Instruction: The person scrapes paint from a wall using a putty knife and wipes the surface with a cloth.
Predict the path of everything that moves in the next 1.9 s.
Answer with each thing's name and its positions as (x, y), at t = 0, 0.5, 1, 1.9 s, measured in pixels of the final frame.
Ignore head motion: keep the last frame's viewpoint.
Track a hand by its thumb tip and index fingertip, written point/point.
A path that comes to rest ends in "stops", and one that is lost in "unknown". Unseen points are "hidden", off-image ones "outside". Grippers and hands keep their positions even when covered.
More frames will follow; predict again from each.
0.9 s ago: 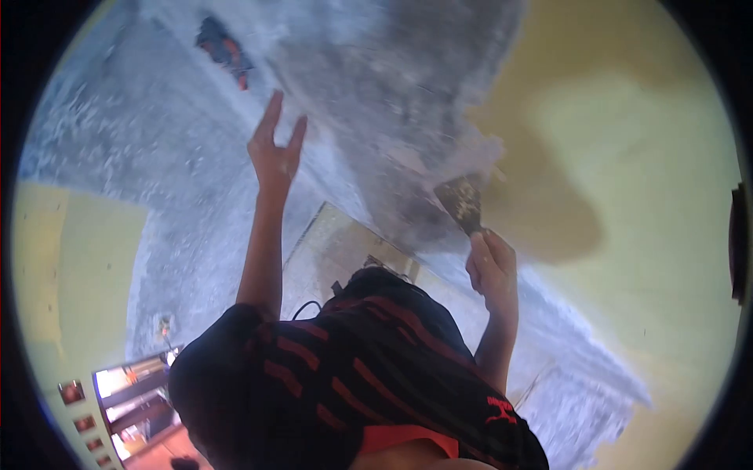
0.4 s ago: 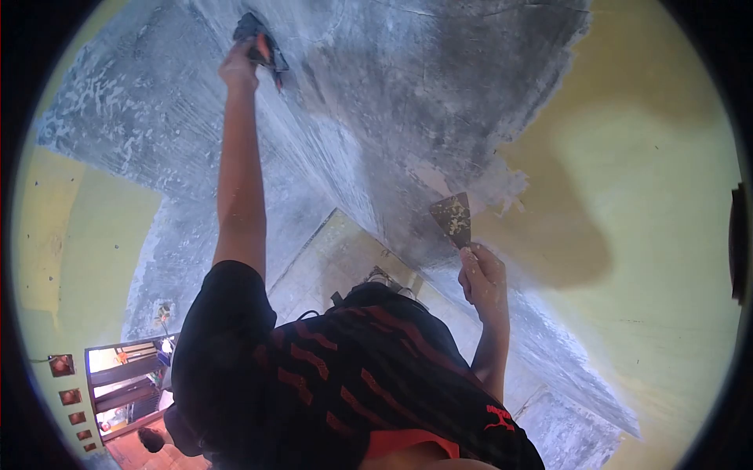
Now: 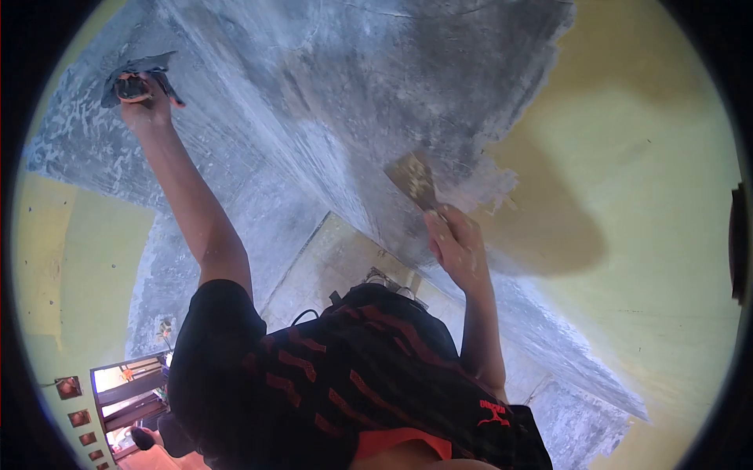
dark gray and orange cloth: (139, 82) (252, 145) (387, 172) (410, 189)
metal putty knife: (415, 183) (350, 155) (401, 201) (430, 211)
left hand: (123, 90)/(125, 80) (268, 157)/(267, 138) (380, 187)/(375, 165) (392, 179)/(409, 178)
right hand: (428, 219)/(429, 226) (368, 195)/(365, 196) (403, 229)/(399, 231) (442, 241)/(432, 251)

